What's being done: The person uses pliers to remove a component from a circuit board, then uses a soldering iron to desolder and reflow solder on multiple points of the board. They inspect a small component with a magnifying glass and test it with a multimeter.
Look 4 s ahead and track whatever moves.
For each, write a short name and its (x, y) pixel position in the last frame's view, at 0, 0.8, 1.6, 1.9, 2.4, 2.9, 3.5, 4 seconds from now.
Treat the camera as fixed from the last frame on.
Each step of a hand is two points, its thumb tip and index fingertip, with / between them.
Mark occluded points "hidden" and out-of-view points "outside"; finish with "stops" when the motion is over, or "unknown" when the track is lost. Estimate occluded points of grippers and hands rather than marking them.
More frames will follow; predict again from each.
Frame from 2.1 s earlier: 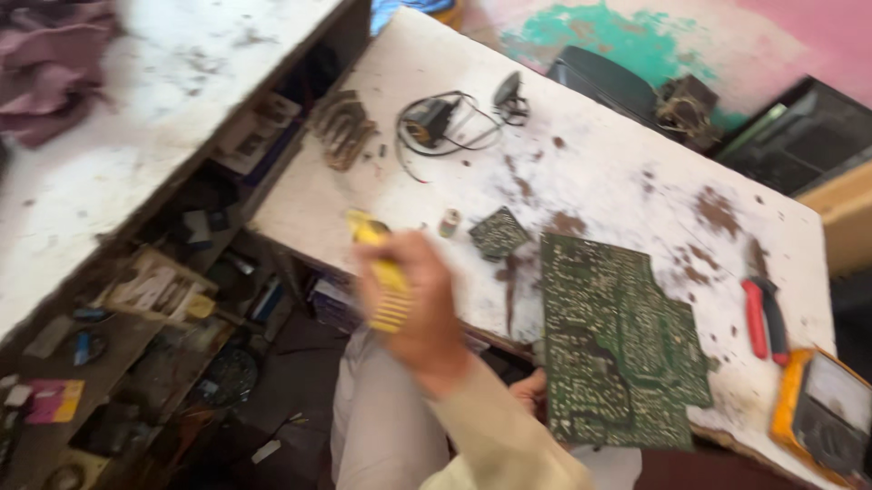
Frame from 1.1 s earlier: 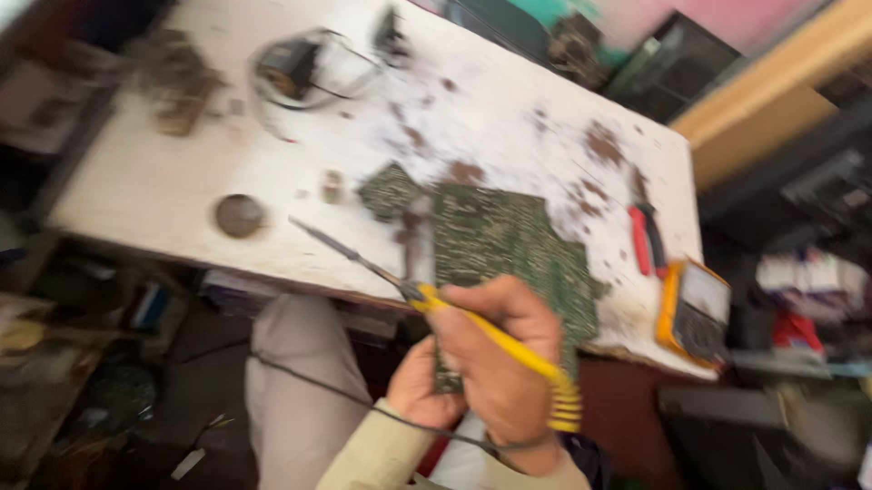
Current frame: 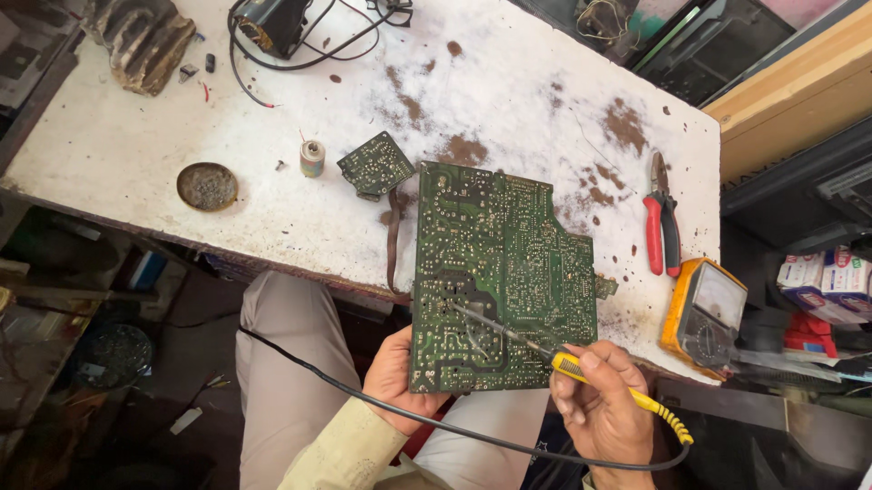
yellow soldering iron: (568, 365) (594, 250) (594, 229) (587, 201) (598, 156) (606, 138) (607, 127) (594, 114)
large green circuit board: (497, 279) (514, 255) (522, 244) (518, 218) (545, 201) (551, 178) (549, 171) (534, 162)
left hand: (435, 324)/(457, 317) (451, 294)/(476, 294) (464, 289)/(486, 284) (462, 263)/(487, 259) (486, 242)/(507, 239) (493, 217)/(515, 214) (490, 211)/(514, 208) (471, 202)/(499, 199)
right hand: (594, 359)/(571, 355) (608, 232)/(591, 242) (604, 209)/(593, 218) (598, 183)/(585, 191) (603, 131)/(600, 147) (611, 118)/(598, 132) (614, 106)/(604, 119) (600, 92)/(589, 104)

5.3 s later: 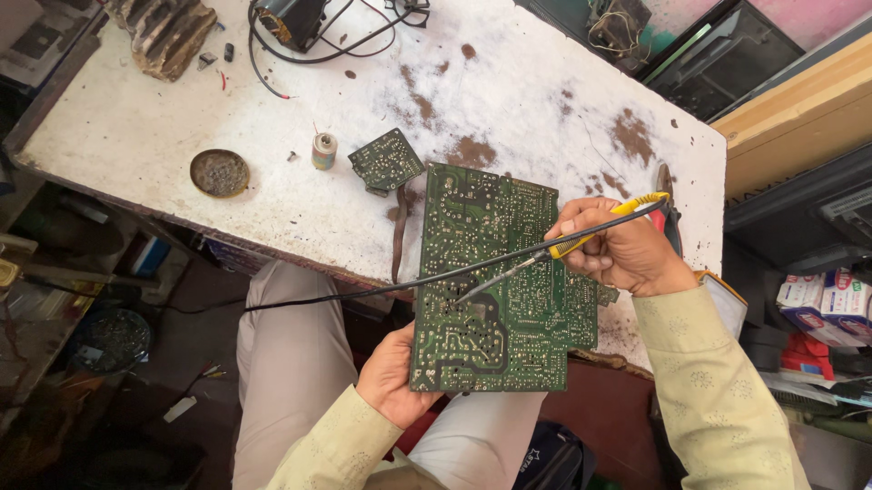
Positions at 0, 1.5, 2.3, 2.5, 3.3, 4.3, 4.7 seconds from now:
yellow soldering iron: (564, 246) (573, 273) (567, 276) (566, 275) (577, 282) (581, 280) (576, 274)
large green circuit board: (497, 279) (510, 303) (507, 307) (507, 308) (508, 313) (514, 311) (517, 305)
left hand: (430, 314)/(457, 314) (448, 339)/(467, 335) (441, 342)/(465, 340) (440, 342)/(464, 340) (444, 348)/(466, 345) (449, 349)/(469, 342) (450, 342)/(471, 337)
right hand: (573, 225)/(562, 237) (580, 248)/(572, 263) (574, 253)/(570, 265) (574, 251)/(573, 262) (583, 262)/(578, 269) (586, 260)/(584, 265) (582, 252)/(579, 259)

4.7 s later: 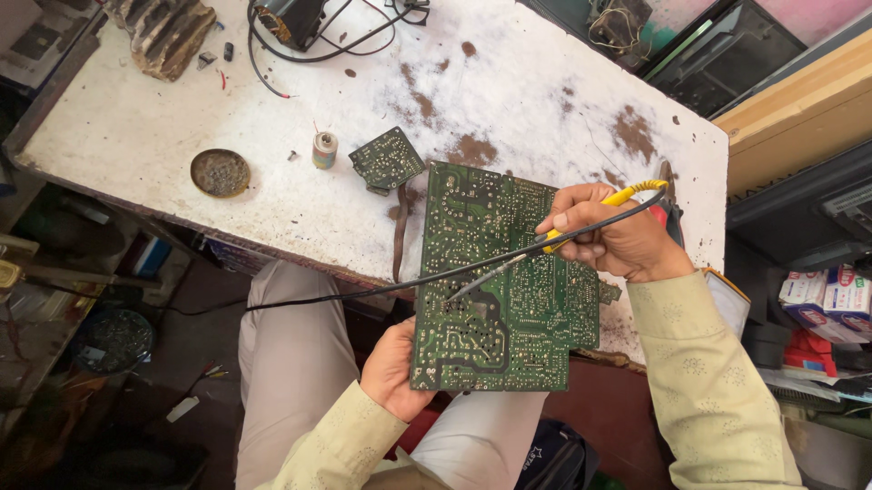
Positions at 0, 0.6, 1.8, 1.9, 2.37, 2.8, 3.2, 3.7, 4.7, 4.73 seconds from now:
yellow soldering iron: (556, 241) (559, 232) (574, 236) (577, 241) (580, 252) (583, 267) (593, 280) (589, 282) (588, 271) (588, 271)
large green circuit board: (499, 278) (501, 271) (513, 273) (513, 275) (516, 284) (517, 297) (524, 305) (526, 310) (528, 301) (528, 301)
left hand: (432, 315)/(453, 309) (436, 308)/(456, 304) (451, 313)/(469, 303) (451, 316)/(469, 306) (453, 326)/(471, 316) (451, 335)/(469, 329) (461, 342)/(476, 332) (465, 359)/(478, 337) (468, 347)/(480, 329) (468, 346)/(481, 328)
right hand: (562, 219)/(558, 226) (564, 212)/(564, 218) (577, 217)/(574, 223) (580, 220)/(579, 228) (584, 230)/(585, 238) (586, 248)/(591, 252) (597, 262)/(595, 267) (592, 263)/(593, 270) (592, 252)/(593, 259) (593, 252)/(593, 259)

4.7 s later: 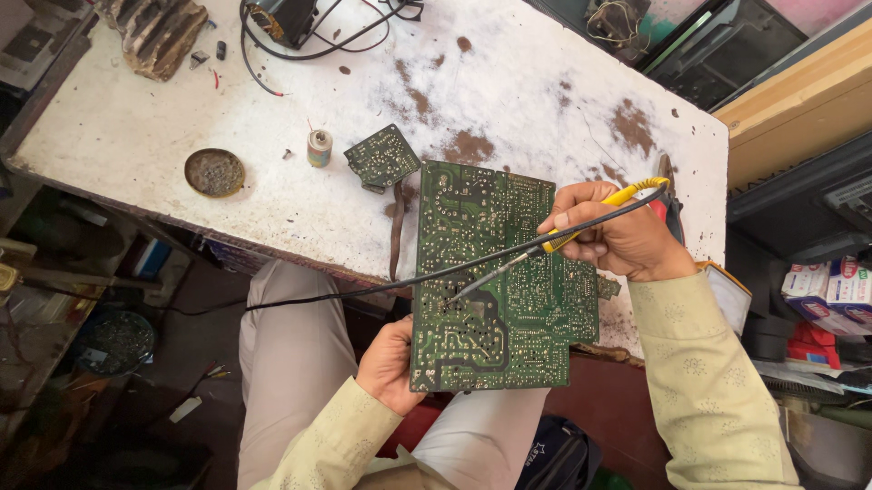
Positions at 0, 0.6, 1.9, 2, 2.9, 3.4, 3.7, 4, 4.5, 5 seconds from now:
left hand: (432, 327)/(445, 308) (434, 324)/(450, 303) (431, 321)/(448, 311) (430, 322)/(448, 312) (437, 327)/(454, 313) (443, 318)/(457, 309) (443, 317)/(463, 311) stops

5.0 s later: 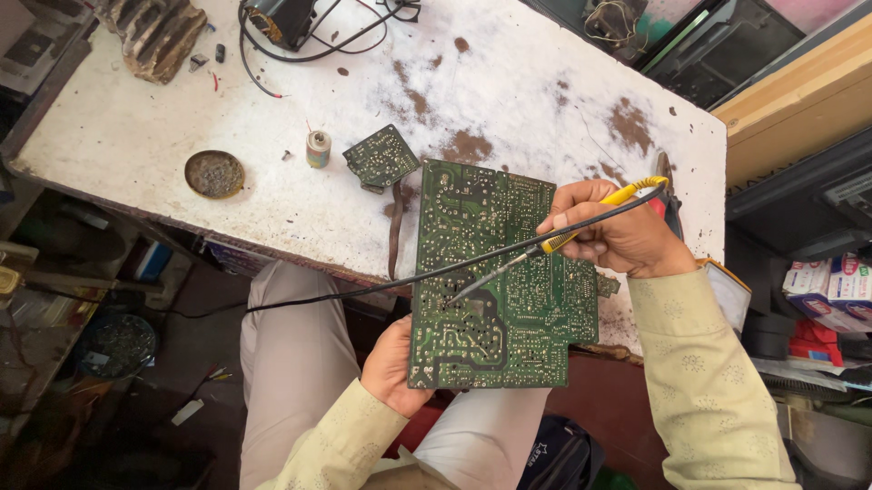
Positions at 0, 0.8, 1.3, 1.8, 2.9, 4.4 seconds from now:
yellow soldering iron: (555, 242) (558, 247) (556, 248) (552, 248) (580, 445) (564, 449)
large green circuit board: (496, 275) (498, 281) (498, 282) (494, 282) (478, 286) (493, 321)
left hand: (431, 311)/(453, 307) (435, 323)/(454, 313) (435, 328)/(452, 312) (431, 323)/(449, 314) (405, 325)/(426, 323) (425, 360)/(446, 349)
right hand: (559, 220)/(556, 227) (563, 224)/(558, 233) (561, 225)/(557, 234) (558, 225)/(555, 231) (591, 464)/(596, 436) (577, 461)/(576, 440)

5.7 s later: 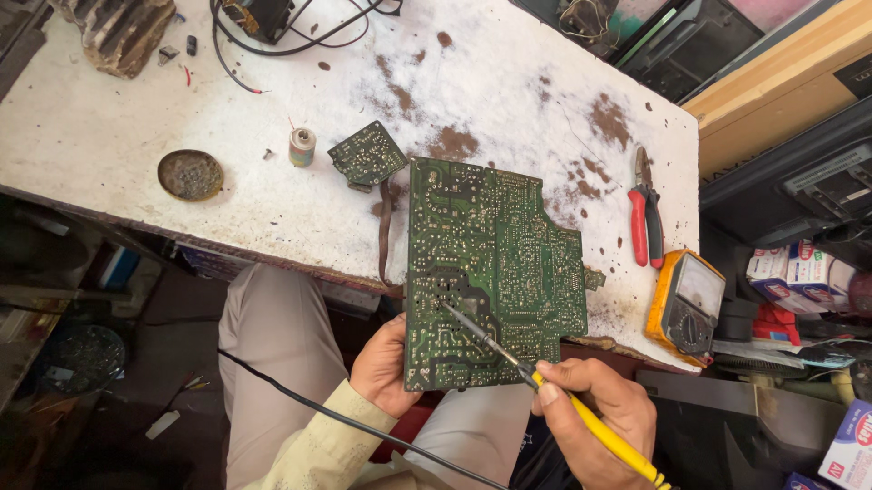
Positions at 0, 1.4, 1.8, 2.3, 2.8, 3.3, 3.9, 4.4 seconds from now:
yellow soldering iron: (542, 381) (518, 372) (511, 373) (506, 358) (503, 355) (508, 365) (514, 367) (514, 370)
large green circuit board: (486, 274) (474, 265) (473, 263) (471, 253) (470, 251) (474, 253) stops
left hand: (425, 320)/(442, 307) (412, 312)/(424, 301) (410, 311)/(423, 295) (408, 306)/(419, 289) (405, 302)/(417, 286) (410, 301)/(425, 283) (412, 308)/(421, 291) (417, 307)/(431, 289)
right hand: (547, 389)/(542, 370) (529, 382)/(525, 360) (520, 380)/(517, 360) (516, 365)/(514, 347) (508, 362)/(507, 346) (514, 371)/(514, 351) (521, 374)/(520, 357) (522, 377)/(523, 362)

